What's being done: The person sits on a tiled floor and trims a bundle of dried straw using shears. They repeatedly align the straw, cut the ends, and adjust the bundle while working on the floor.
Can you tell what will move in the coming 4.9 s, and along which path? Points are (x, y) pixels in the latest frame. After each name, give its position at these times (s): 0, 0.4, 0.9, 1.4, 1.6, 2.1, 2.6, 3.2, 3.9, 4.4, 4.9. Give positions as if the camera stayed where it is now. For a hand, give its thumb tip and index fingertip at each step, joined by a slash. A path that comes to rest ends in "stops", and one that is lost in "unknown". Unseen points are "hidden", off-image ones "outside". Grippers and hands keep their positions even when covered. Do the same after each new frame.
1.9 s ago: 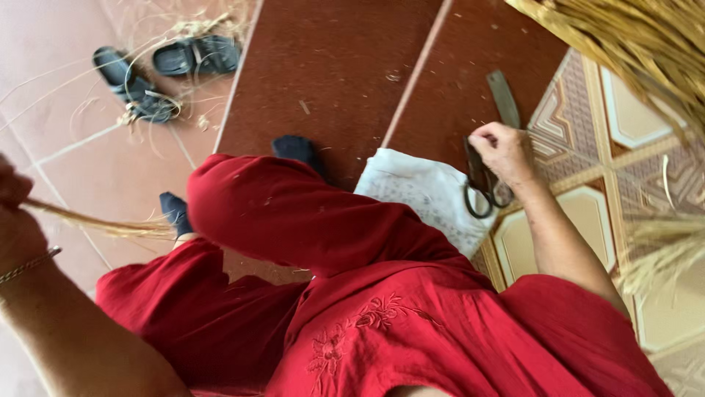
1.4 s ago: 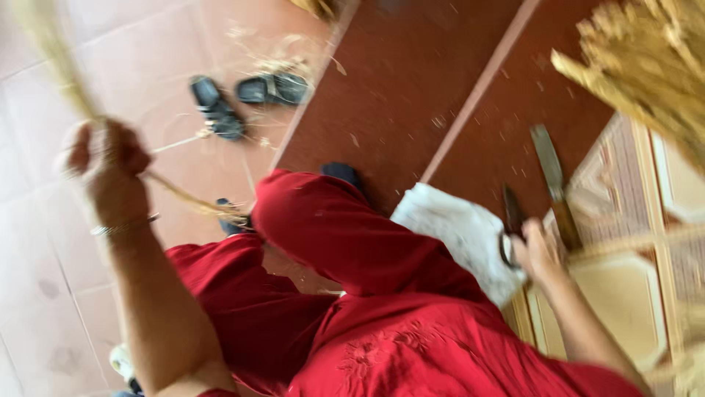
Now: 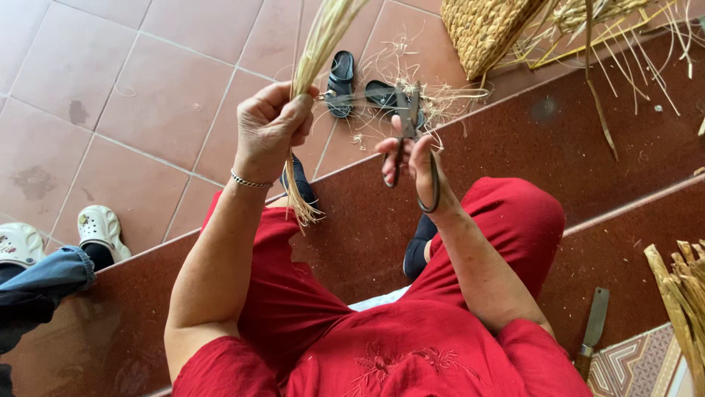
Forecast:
bundle of thin dried straw: (301, 88) (293, 95) (309, 104) (280, 82) (259, 78) (281, 97) (278, 105) (266, 95) (266, 69) (292, 54) (334, 48)
dark metal shears: (411, 143) (426, 141) (418, 149) (398, 172) (393, 188) (404, 156) (412, 155) (428, 153) (387, 210) (380, 213) (380, 213)
left hand: (305, 95)/(314, 92) (302, 103)/(310, 98) (333, 107)/(323, 65) (298, 71)/(310, 80) (280, 63)/(293, 69) (300, 92)/(315, 98) (298, 101)/(311, 117) (284, 87)/(302, 95) (285, 62)/(299, 64) (314, 57)/(324, 56) (322, 55)/(335, 53)
right hand: (430, 144)/(397, 118) (448, 142)/(408, 120) (412, 160)/(408, 127) (390, 173)/(381, 154) (379, 195)/(375, 164) (425, 157)/(383, 150) (434, 153)/(395, 135) (426, 133)/(414, 136) (374, 205)/(386, 200) (359, 77)/(352, 45) (392, 73)/(394, 77)

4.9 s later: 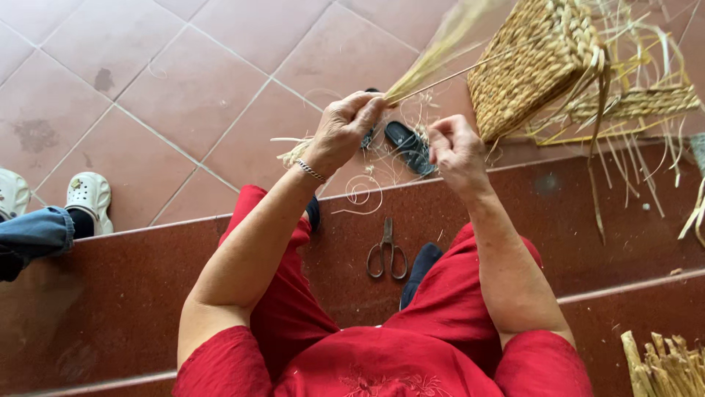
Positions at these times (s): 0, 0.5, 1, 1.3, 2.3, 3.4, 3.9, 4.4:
bundle of thin dried straw: (391, 96) (424, 123) (417, 124) (415, 121) (405, 110) (416, 119) (416, 116) (424, 117)
left hand: (380, 99)/(390, 99) (410, 126)/(412, 118) (404, 126)/(403, 127) (400, 123)/(404, 111) (391, 111)/(391, 112) (403, 123)/(405, 120) (401, 119)/(401, 124) (395, 122)/(396, 118)
right hand: (431, 128)/(432, 131) (424, 128)/(419, 121) (416, 129)/(410, 118) (412, 132)/(406, 129) (425, 129)/(438, 118) (414, 129)/(411, 134) (434, 126)/(411, 132) (407, 127)/(405, 117)

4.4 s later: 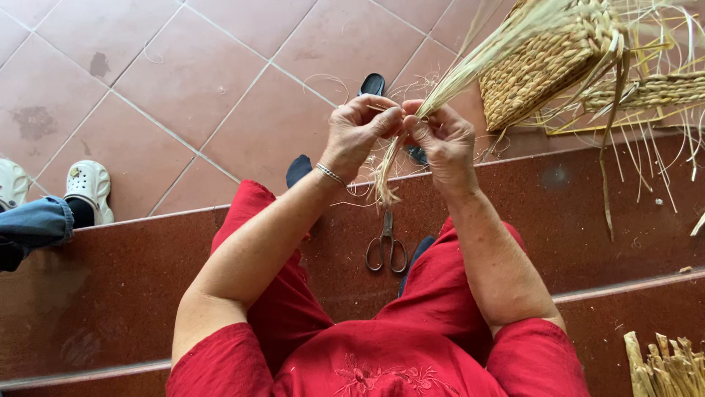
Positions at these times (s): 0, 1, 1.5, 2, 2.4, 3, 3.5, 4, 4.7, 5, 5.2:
bundle of thin dried straw: (427, 108) (427, 114) (428, 111) (427, 116) (418, 119) (416, 120) (409, 120) (419, 125) (367, 122) (374, 126) (376, 115)
left hand: (396, 112)/(397, 109) (395, 127)/(395, 118) (395, 139)/(390, 138) (398, 150)/(395, 146) (388, 125)/(384, 123) (386, 123)/(377, 125) (395, 138)/(384, 130) (399, 154)/(397, 147) (347, 93)/(358, 90) (345, 88)/(355, 86) (351, 91)/(357, 77)
right hand: (408, 119)/(406, 108) (411, 127)/(408, 118) (411, 127)/(412, 109) (412, 130)/(412, 112) (409, 132)/(403, 114) (406, 130)/(398, 121) (400, 136)/(393, 119) (413, 134)/(406, 127) (395, 161)/(389, 137) (397, 170)/(392, 148) (405, 158)/(396, 149)

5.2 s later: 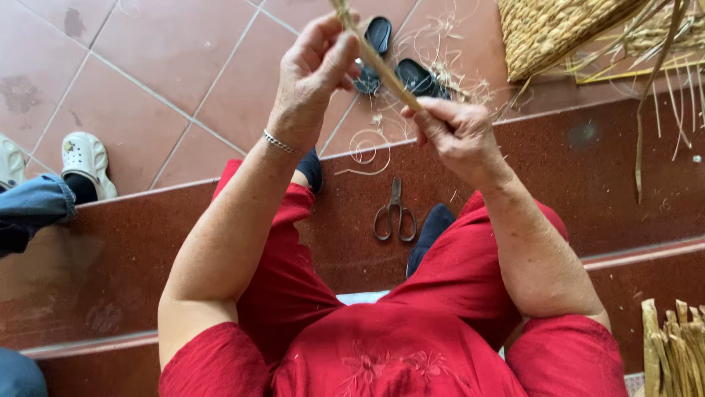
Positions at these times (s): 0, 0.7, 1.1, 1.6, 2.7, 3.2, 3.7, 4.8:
bundle of thin dried straw: (380, 68) (346, 65) (358, 60) (352, 62) (285, 33) (279, 27) (289, 37) (333, 99)
dark metal shears: (394, 212) (394, 212) (394, 212) (394, 212) (384, 211) (389, 208) (394, 196) (551, 49)
left hand: (348, 39)/(356, 20) outside outside outside (296, 41)/(304, 46) (293, 39)/(292, 33) (301, 46)/(297, 37) (334, 107)/(329, 98)
right hand: (414, 119)/(403, 108) (443, 117)/(437, 104) (446, 123)/(439, 119) (429, 115)/(429, 91) (374, 197)/(384, 176) (386, 206)/(402, 184) (386, 191)/(409, 178) (511, 24)/(540, 27)

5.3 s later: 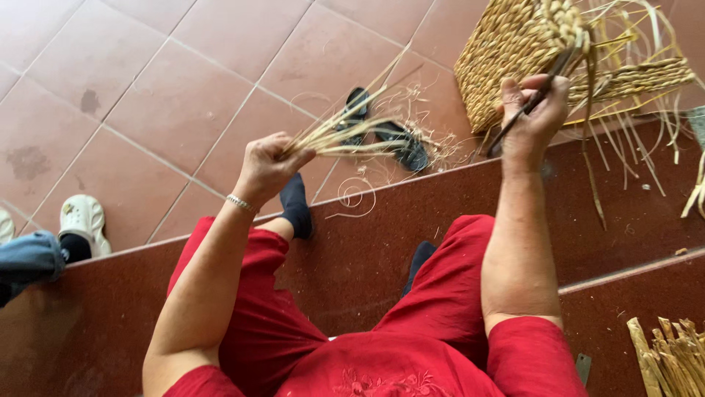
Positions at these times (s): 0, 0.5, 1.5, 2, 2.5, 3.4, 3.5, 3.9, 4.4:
bundle of thin dried straw: (303, 143) (302, 134) (305, 138) (308, 132) (311, 135) (295, 129) (290, 125) (269, 114) (289, 109)
dark metal shears: (531, 101) (455, 121) (388, 157) (376, 156) (394, 144) (443, 127) (445, 128) (411, 151) (382, 140)
left hand: (313, 153)/(306, 154) (312, 141)/(309, 137) (304, 132)/(309, 136) (313, 138)/(312, 135) (318, 139)/(317, 139) (297, 131)/(298, 135) (292, 127)/(293, 131) (268, 112)/(271, 119) (291, 104)/(292, 112)
right hand: (513, 79)/(523, 84) (444, 123)/(443, 100) (401, 146)/(374, 162) (397, 142)/(361, 161) (423, 127)/(385, 151) (459, 123)/(433, 125) (461, 121)/(434, 125) (399, 139)/(402, 143) (366, 151)/(392, 123)

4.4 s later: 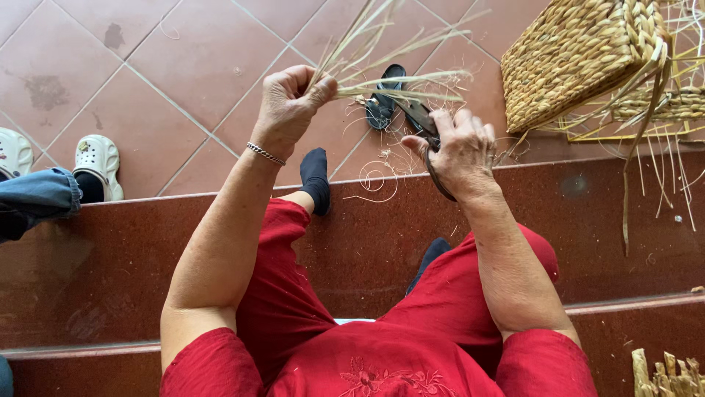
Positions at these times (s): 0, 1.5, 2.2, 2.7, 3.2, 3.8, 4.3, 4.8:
bundle of thin dried straw: (331, 86) (299, 65) (310, 78) (313, 84) (326, 94) (326, 97) (325, 99) (335, 104)
dark metal shears: (430, 138) (432, 162) (413, 151) (463, 139) (459, 139) (454, 143) (453, 148) (453, 139)
left hand: (334, 81)/(333, 89) (319, 70)/(314, 81) (318, 84)/(323, 91) (322, 93)/(316, 102) (330, 107)/(329, 108) (331, 108)/(333, 113) (332, 106)/(333, 112) (338, 115)/(342, 118)
right hand: (403, 143)/(435, 117) (443, 144)/(408, 164) (432, 131)/(389, 148) (489, 120)/(438, 129) (476, 122)/(434, 128) (448, 133)/(430, 137) (433, 141)/(438, 127) (430, 133)/(452, 114)

